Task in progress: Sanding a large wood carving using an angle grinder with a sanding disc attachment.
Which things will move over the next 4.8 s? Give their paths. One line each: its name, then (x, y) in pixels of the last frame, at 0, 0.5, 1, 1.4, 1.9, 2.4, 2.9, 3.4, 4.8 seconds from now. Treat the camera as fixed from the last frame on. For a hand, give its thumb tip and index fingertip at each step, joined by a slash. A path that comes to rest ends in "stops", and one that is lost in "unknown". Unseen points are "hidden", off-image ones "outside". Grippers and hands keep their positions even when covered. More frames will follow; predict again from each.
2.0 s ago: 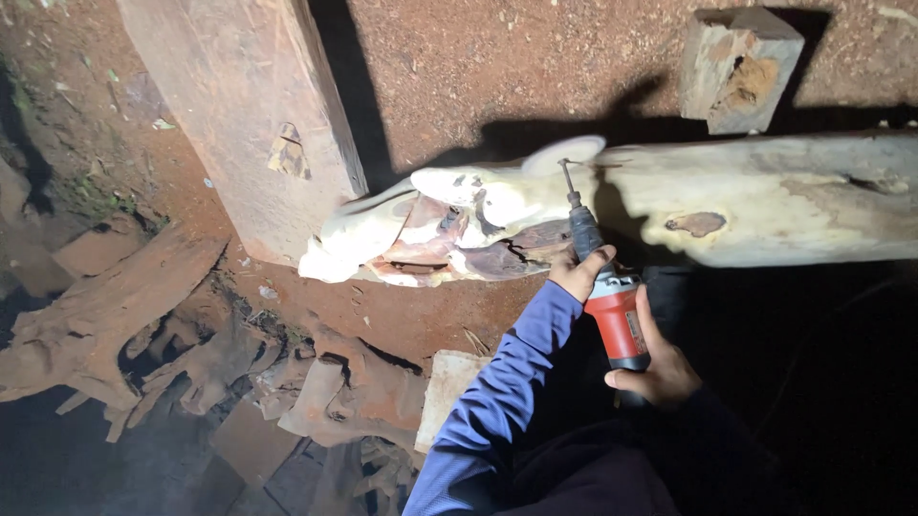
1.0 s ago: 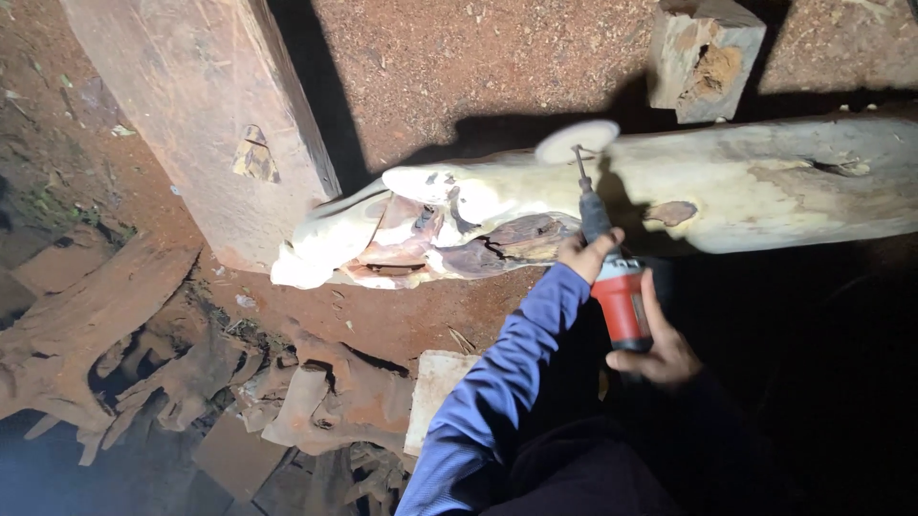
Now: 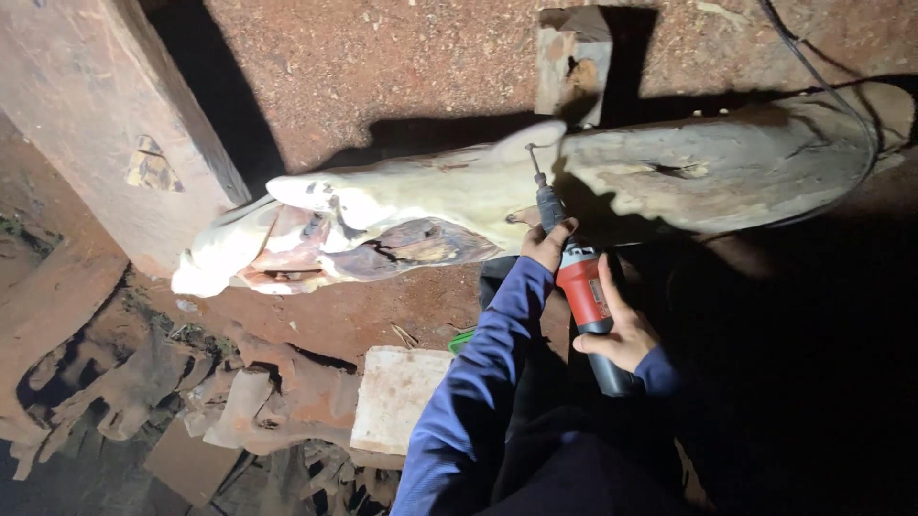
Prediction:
red and black grinder with sanding disc: (578, 268) (673, 313) (691, 317) (699, 311) (742, 322) (756, 312) (752, 309) (724, 301) (700, 305)
left hand: (582, 221)/(573, 221) (675, 267)/(664, 267) (703, 268)/(682, 264) (708, 261)/(689, 256) (737, 271)/(715, 270) (744, 255)/(727, 254) (739, 255)/(722, 255) (727, 252)/(708, 252) (704, 254)/(687, 249)
right hand: (574, 343)/(603, 258) (675, 389)/(713, 289) (690, 391)/(726, 313) (698, 386)/(736, 305) (750, 400)/(772, 316) (780, 389)/(789, 300) (771, 389)/(782, 299) (743, 379)/(751, 290) (704, 378)/(732, 295)

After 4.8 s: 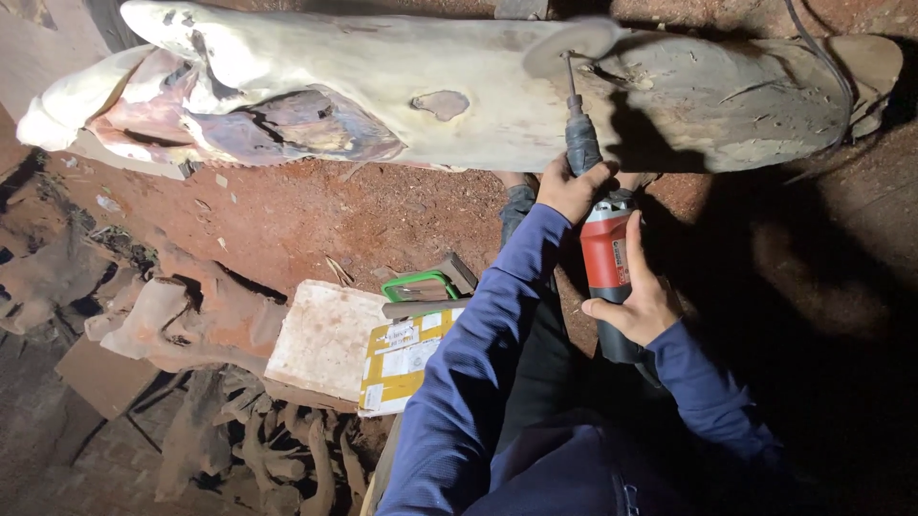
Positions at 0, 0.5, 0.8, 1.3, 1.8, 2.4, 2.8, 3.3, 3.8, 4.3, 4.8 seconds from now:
red and black grinder with sanding disc: (604, 226) (608, 225) (606, 224) (584, 221) (627, 250) (669, 243) (669, 237) (663, 231) (648, 222) (654, 215) (656, 212)
left hand: (620, 168)/(606, 165) (621, 167)/(607, 166) (620, 166)/(606, 164) (602, 162)/(588, 160) (645, 184)/(636, 185) (688, 175)/(674, 183) (684, 168)/(670, 178) (672, 163)/(662, 174) (660, 155)/(649, 164) (670, 148)/(656, 159) (667, 143)/(654, 155)
right hand: (587, 307)/(638, 214) (592, 307)/(643, 215) (589, 305)/(639, 214) (577, 298)/(615, 208) (622, 348)/(661, 264) (662, 338)/(702, 247) (666, 326)/(701, 228) (661, 321)/(693, 226) (648, 313)/(679, 220) (647, 311)/(681, 216) (651, 308)/(683, 213)

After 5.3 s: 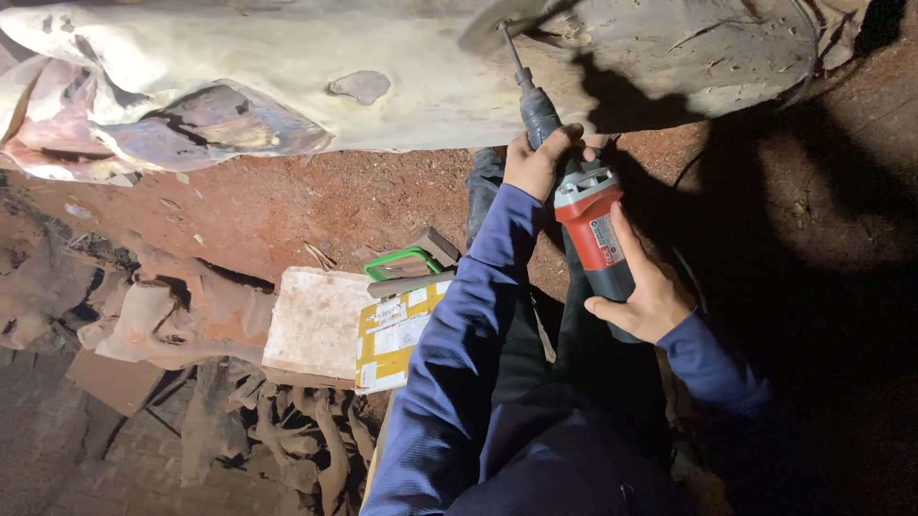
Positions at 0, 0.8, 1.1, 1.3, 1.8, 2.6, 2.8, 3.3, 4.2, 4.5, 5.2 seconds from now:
red and black grinder with sanding disc: (585, 204) (589, 207) (587, 198) (573, 195) (582, 207) (571, 218) (542, 205) (531, 199) (516, 255) (510, 258) (528, 272)
left hand: (597, 129)/(586, 139) (592, 133)/(585, 142) (588, 123)/(582, 138) (584, 121)/(573, 134) (580, 137)/(572, 147) (574, 142)/(565, 153) (551, 130)/(544, 142) (547, 124)/(539, 135) (521, 197)/(518, 200) (510, 204)/(507, 204) (534, 225)/(531, 224)
right hand: (583, 304)/(608, 208) (599, 312)/(619, 217) (595, 307)/(615, 205) (588, 305)/(601, 201) (606, 312)/(614, 217) (577, 324)/(597, 224) (546, 312)/(570, 206) (519, 309)/(553, 205) (520, 346)/(542, 260) (519, 339)/(532, 265) (531, 345)/(550, 278)

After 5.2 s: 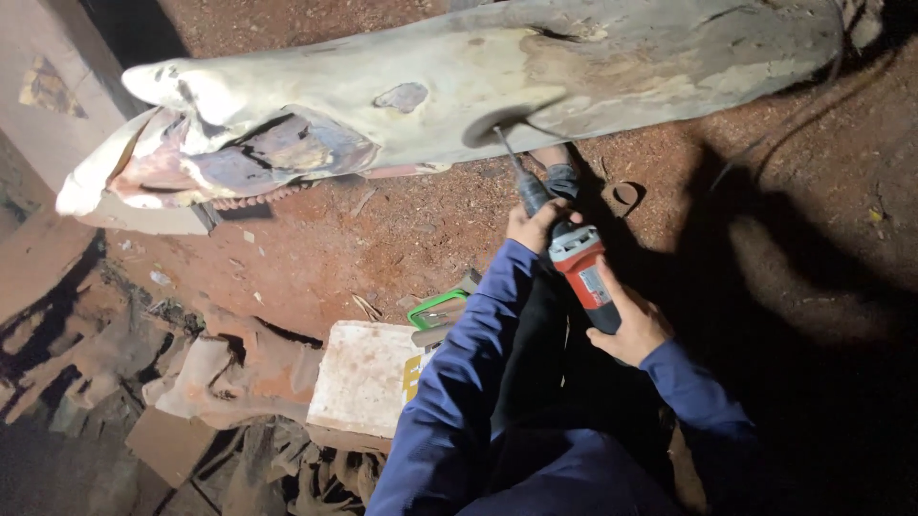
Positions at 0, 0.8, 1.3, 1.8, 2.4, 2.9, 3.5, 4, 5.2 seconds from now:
red and black grinder with sanding disc: (574, 252) (500, 182) (570, 277) (518, 269) (277, 201) (277, 205) (229, 262) (138, 344) (109, 249)
black power cord: (838, 43) (838, 43) (838, 43) (838, 43) (838, 43) (838, 43) (838, 43) (729, 220) (392, 76)
left hand: (576, 201)/(573, 203) (487, 117)/(490, 127) (526, 228)/(525, 230) (462, 246)/(475, 242) (227, 186)/(245, 179) (242, 193)/(256, 177) (199, 229)/(215, 232) (100, 328)/(105, 305) (84, 212)/(103, 203)
right hand: (585, 335)/(599, 258) (516, 279)/(518, 178) (638, 359)/(614, 255) (527, 245)/(564, 222) (345, 236)/(289, 179) (331, 243)/(276, 189) (233, 324)/(259, 264) (527, 196)/(469, 111) (110, 312)/(124, 227)

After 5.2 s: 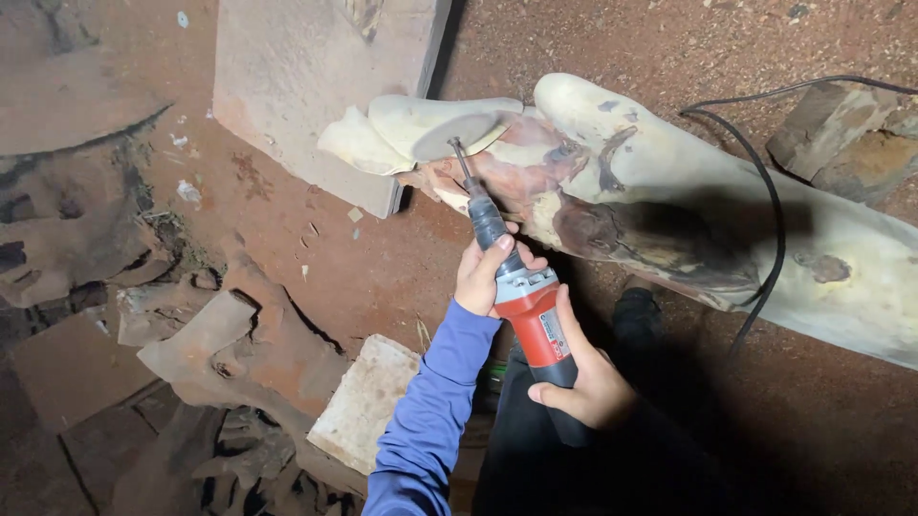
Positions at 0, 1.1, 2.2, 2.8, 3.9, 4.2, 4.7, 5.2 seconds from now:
red and black grinder with sanding disc: (526, 298) (490, 310) (607, 287) (584, 296) (581, 289) (565, 278) (604, 286) (620, 271)
left hand: (509, 237)/(515, 230) (484, 251)/(487, 243) (622, 223)/(606, 223) (595, 234)/(575, 233) (604, 227)/(591, 226) (592, 218)/(578, 216) (605, 226)/(588, 228) (622, 209)/(599, 211)
right hand: (533, 390)/(564, 285) (491, 395)/(522, 298) (611, 368)/(642, 276) (586, 383)/(627, 293) (558, 363)/(618, 287) (543, 358)/(599, 279) (612, 372)/(635, 278) (636, 353)/(649, 259)

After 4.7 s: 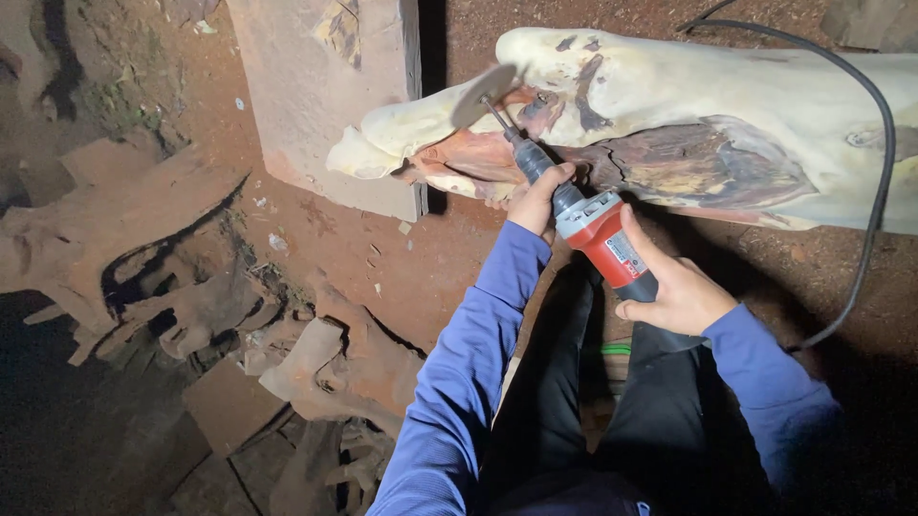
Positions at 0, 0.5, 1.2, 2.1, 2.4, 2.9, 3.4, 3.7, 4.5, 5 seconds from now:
red and black grinder with sanding disc: (591, 226) (608, 207) (574, 241) (579, 256) (611, 288) (471, 257) (444, 280) (445, 280) (428, 274) (436, 272)
left hand: (578, 164)/(569, 172) (592, 142)/(579, 152) (549, 187)/(549, 180) (556, 198)/(553, 190) (599, 226)/(593, 211) (447, 201)/(456, 190) (420, 237)/(422, 213) (418, 231)/(424, 211) (400, 231)/(410, 211) (411, 230)/(417, 208)
right hand: (612, 314)/(618, 209) (640, 289)/(634, 186) (608, 321)/(598, 227) (601, 336)/(607, 241) (630, 379)/(656, 273) (487, 335)/(491, 237) (467, 355)/(470, 268) (471, 354)/(474, 267) (452, 342)/(443, 264) (456, 344)/(455, 261)

